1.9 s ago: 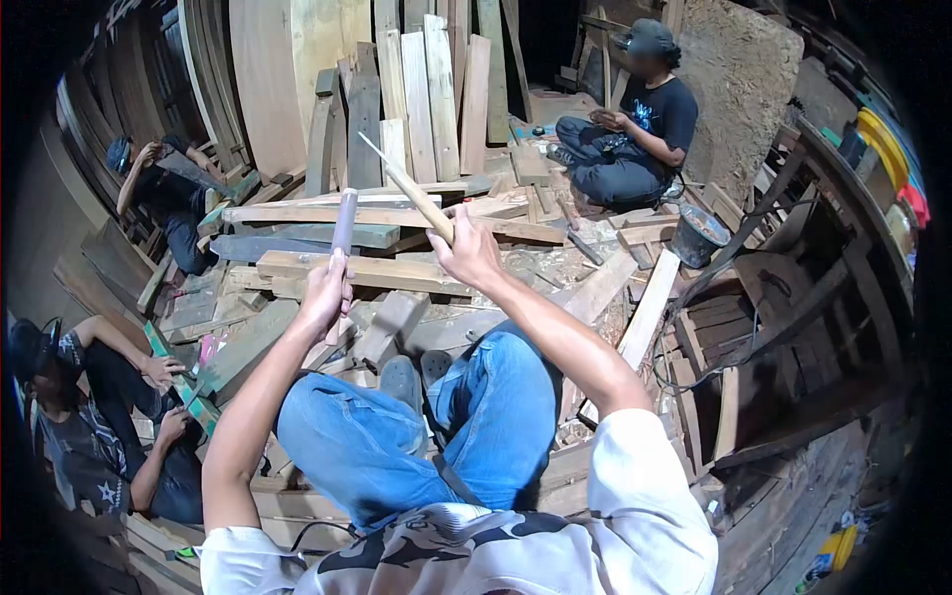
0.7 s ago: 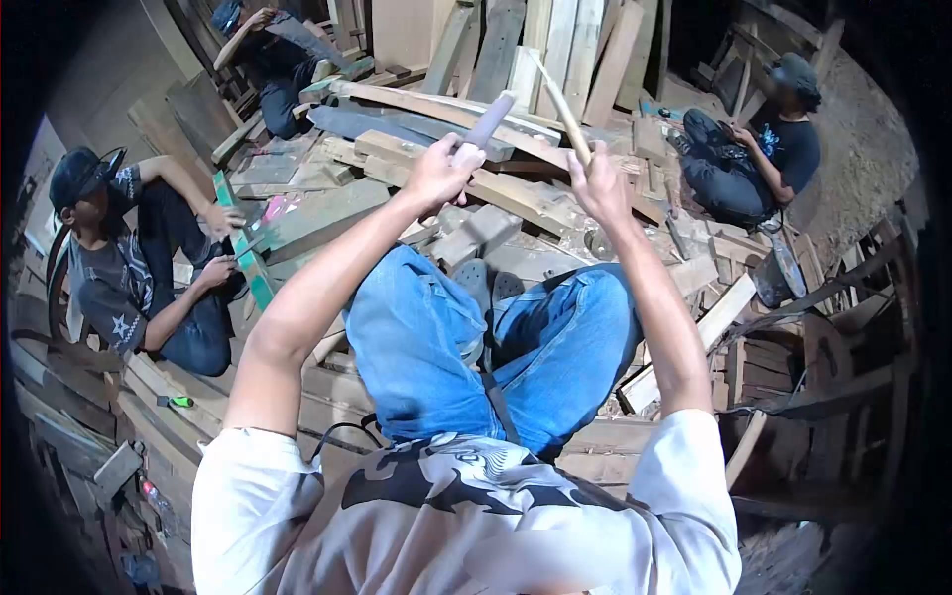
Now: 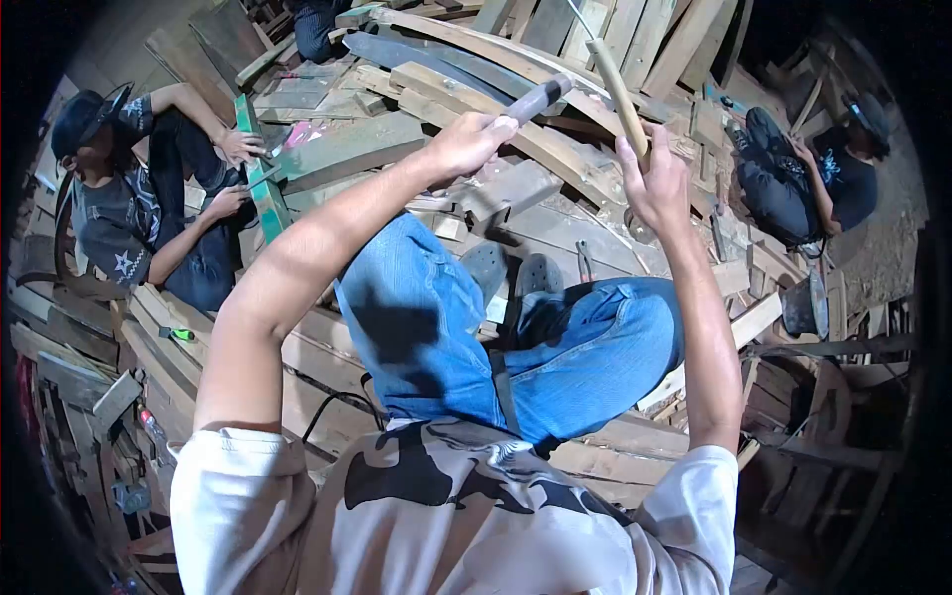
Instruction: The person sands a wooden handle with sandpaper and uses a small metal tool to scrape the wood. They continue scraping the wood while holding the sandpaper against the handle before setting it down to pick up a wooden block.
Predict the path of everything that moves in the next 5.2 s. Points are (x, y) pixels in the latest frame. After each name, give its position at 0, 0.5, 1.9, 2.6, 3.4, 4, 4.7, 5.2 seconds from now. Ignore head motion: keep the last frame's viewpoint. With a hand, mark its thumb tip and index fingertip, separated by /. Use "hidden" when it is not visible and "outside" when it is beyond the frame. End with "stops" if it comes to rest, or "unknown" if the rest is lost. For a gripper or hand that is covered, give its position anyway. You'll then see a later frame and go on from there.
wooden stick wrapped in purple sandpaper: (506, 122) (535, 116) (507, 118) (497, 88) (514, 93) (533, 86) (540, 94) (538, 98)
thin metal tool with wooden handle: (620, 98) (615, 91) (652, 126) (632, 22) (577, 82) (582, 106) (571, 102) (546, 128)
left hand: (515, 121)/(505, 139) (530, 100)/(540, 134) (523, 118)/(495, 130) (520, 84)/(496, 101) (531, 84)/(524, 97) (532, 79)/(540, 104) (506, 63)/(518, 99) (506, 114)/(525, 111)
right hand: (621, 136)/(639, 122) (612, 127)/(629, 119) (652, 158)/(667, 149) (613, 56)/(623, 56) (565, 72)/(557, 88) (578, 87)/(566, 107) (536, 109)/(549, 108) (542, 136)/(528, 101)

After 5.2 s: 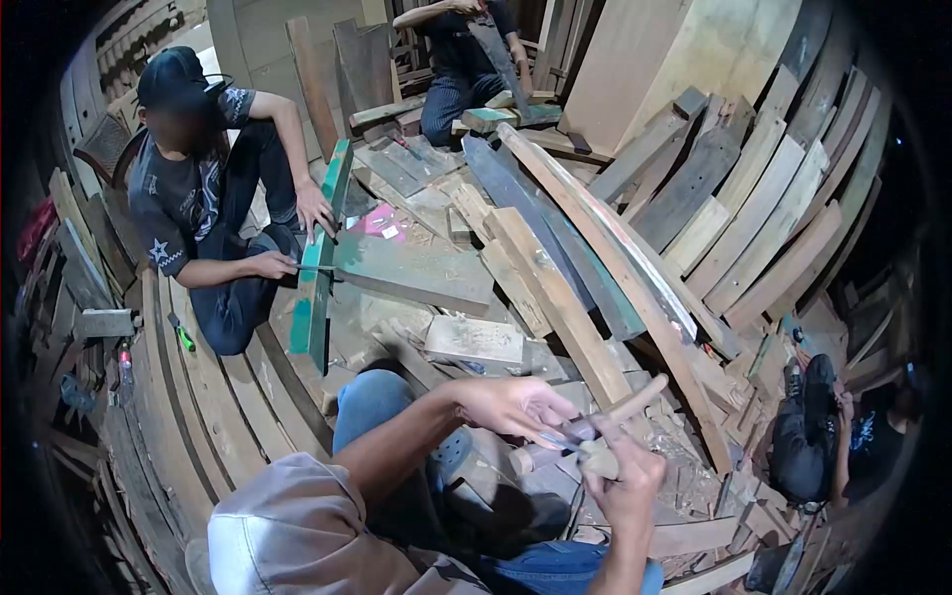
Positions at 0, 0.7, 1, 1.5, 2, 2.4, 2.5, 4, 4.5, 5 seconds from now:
wooden stick wrapped in purple sandpaper: (607, 418) (610, 376) (606, 371) (609, 369) (610, 370) (605, 368) (603, 367) (604, 389) stops
thin metal tool with wooden handle: (595, 455) (622, 414) (622, 415) (624, 432) (620, 438) (609, 435) (610, 431) (594, 447) (599, 441) (611, 435)
left hand: (560, 438)/(585, 424) (597, 401)/(584, 397) (592, 415)/(586, 400) (587, 408)/(584, 384) (583, 406)/(580, 384) (580, 395)/(576, 366) (583, 397)/(577, 361) (574, 412)/(583, 375) stops
right hand: (587, 455)/(595, 417) (616, 423)/(622, 416) (621, 418)/(628, 406) (620, 435)/(621, 436) (612, 440)/(623, 443) (603, 438)/(614, 442) (604, 435)/(615, 438) (586, 455)/(598, 458) (585, 448)/(595, 449) (590, 442)/(599, 447)

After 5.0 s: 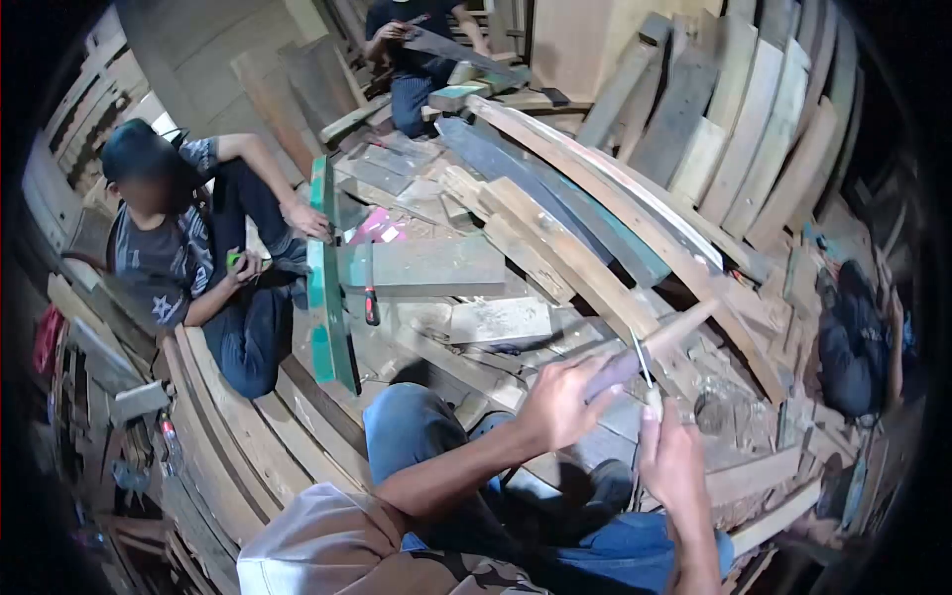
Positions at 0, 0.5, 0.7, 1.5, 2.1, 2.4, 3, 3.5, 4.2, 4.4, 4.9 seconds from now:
wooden stick wrapped in purple sandpaper: (641, 354) (643, 355) (642, 355) (628, 346) (622, 346) (618, 347) (615, 341) (620, 334) (618, 328) (619, 333) (621, 335)
thin metal tool with wooden handle: (654, 400) (637, 415) (633, 411) (633, 404) (622, 408) (642, 394) (619, 406) (637, 397) (623, 404) (617, 409) (627, 401)
left hand: (610, 388)/(612, 349) (610, 387)/(616, 359) (609, 385)/(610, 354) (599, 379)/(598, 344) (593, 378)/(591, 348) (590, 379)/(589, 349) (590, 375)/(587, 349) (592, 371)/(591, 344) (589, 372)/(589, 335) stops
right hand: (633, 413)/(645, 414) (638, 422)/(652, 416) (635, 415)/(650, 413) (628, 410)/(638, 406) (618, 412)/(630, 415) (626, 405)/(638, 409) (609, 414)/(625, 406) (626, 403)/(643, 397) (618, 407)/(628, 400) (609, 417)/(626, 405) (621, 410)/(637, 405)

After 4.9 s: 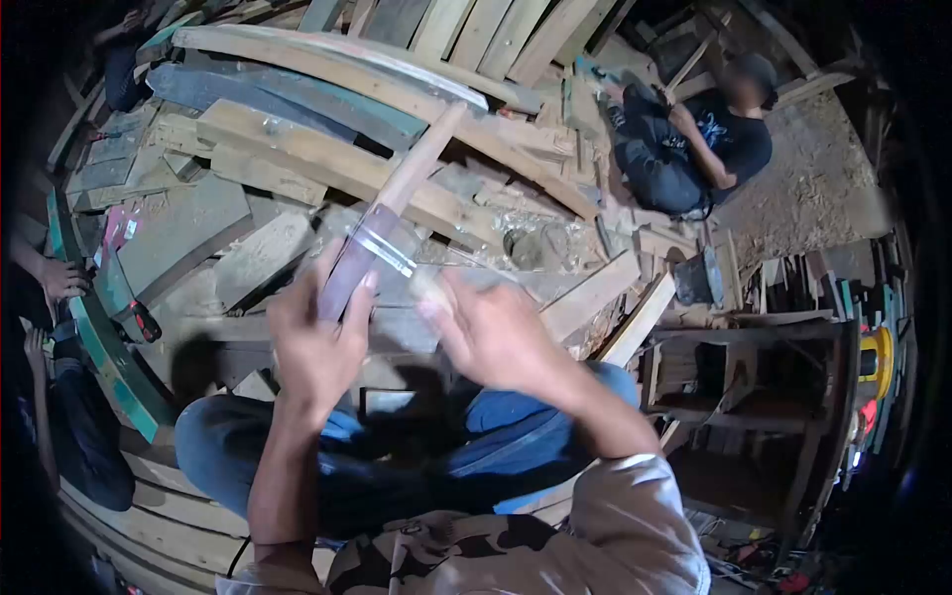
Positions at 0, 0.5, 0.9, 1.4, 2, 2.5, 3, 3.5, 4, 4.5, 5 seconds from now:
wooden stick wrapped in purple sandpaper: (384, 214) (382, 211) (361, 210) (359, 208) (364, 193) (365, 193) (367, 191) (363, 188) (374, 191) (358, 185) (334, 184)
thin metal tool with wooden handle: (428, 289) (445, 263) (445, 271) (447, 269) (426, 319) (433, 314) (432, 310) (431, 298) (433, 286) (434, 278) (413, 283)
left hand: (368, 277)/(347, 233) (373, 278)/(357, 245) (356, 268)/(356, 254) (364, 279)/(360, 250) (366, 283)/(342, 223) (362, 271)/(342, 223) (360, 271)/(340, 223) (347, 279)/(333, 219) (361, 278)/(341, 221) (353, 271)/(326, 221) (346, 266)/(311, 222)
right hand: (426, 304)/(444, 286) (428, 294)/(443, 285) (431, 287)/(452, 285) (441, 284)/(458, 282) (421, 335)/(442, 320) (424, 333)/(444, 316) (425, 329)/(442, 312) (423, 320)/(435, 298) (426, 308)/(443, 293) (422, 301)/(447, 283) (398, 310)/(426, 289)

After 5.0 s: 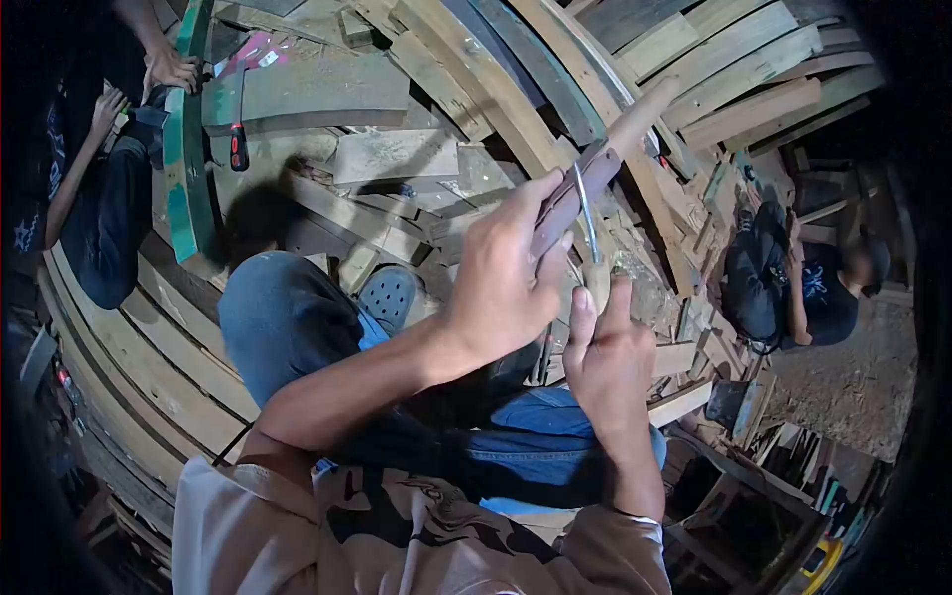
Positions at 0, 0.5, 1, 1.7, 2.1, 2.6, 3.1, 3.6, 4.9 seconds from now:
wooden stick wrapped in purple sandpaper: (605, 155) (594, 145) (594, 148) (589, 158) (576, 144) (593, 159) (610, 159) (661, 193) (617, 162)
thin metal tool with wooden handle: (597, 280) (617, 283) (595, 282) (591, 287) (586, 292) (594, 291) (616, 284) (681, 295) (610, 313)
left hand: (565, 231)/(560, 169) (555, 223)/(548, 160) (555, 226)/(552, 167) (549, 231)/(551, 170) (542, 215)/(539, 159) (551, 230)/(553, 171) (546, 233)/(570, 168) (561, 245)/(610, 187) (571, 184)/(568, 246)
right hand: (572, 295)/(600, 291) (598, 291)/(615, 289) (577, 295)/(593, 298) (574, 300)/(589, 301) (571, 303)/(587, 309) (582, 298)/(593, 308) (602, 294)/(612, 302) (646, 289)/(656, 281) (592, 322)/(597, 309)

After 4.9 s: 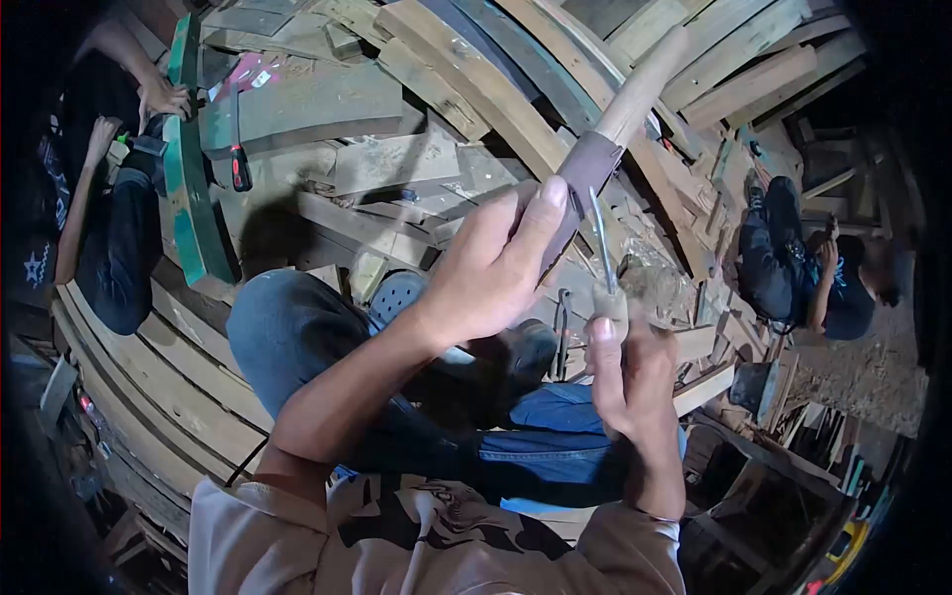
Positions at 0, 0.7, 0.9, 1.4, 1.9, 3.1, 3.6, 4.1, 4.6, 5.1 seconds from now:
wooden stick wrapped in purple sandpaper: (601, 149) (588, 151) (598, 158) (603, 167) (608, 171) (664, 201) (637, 213) (618, 203) (616, 206) (617, 213)
thin metal tool with wooden handle: (611, 306) (598, 305) (606, 299) (631, 287) (646, 283) (660, 335) (636, 332) (621, 336) (627, 333) (635, 331)
left hand: (553, 177)/(561, 240) (556, 186)/(535, 223) (563, 193)/(546, 220) (561, 199)/(550, 242) (587, 220)/(560, 236) (621, 206)/(634, 230) (603, 213)/(613, 236) (581, 207)/(592, 226) (573, 203)/(588, 224) (579, 204)/(597, 236)
right hand: (592, 317)/(599, 302) (578, 310)/(596, 320) (584, 304)/(602, 322) (609, 290)/(620, 307) (631, 294)/(637, 299) (640, 334)/(652, 327) (623, 330)/(638, 329) (615, 328)/(630, 326) (609, 334)/(627, 331) (617, 327)/(638, 328)

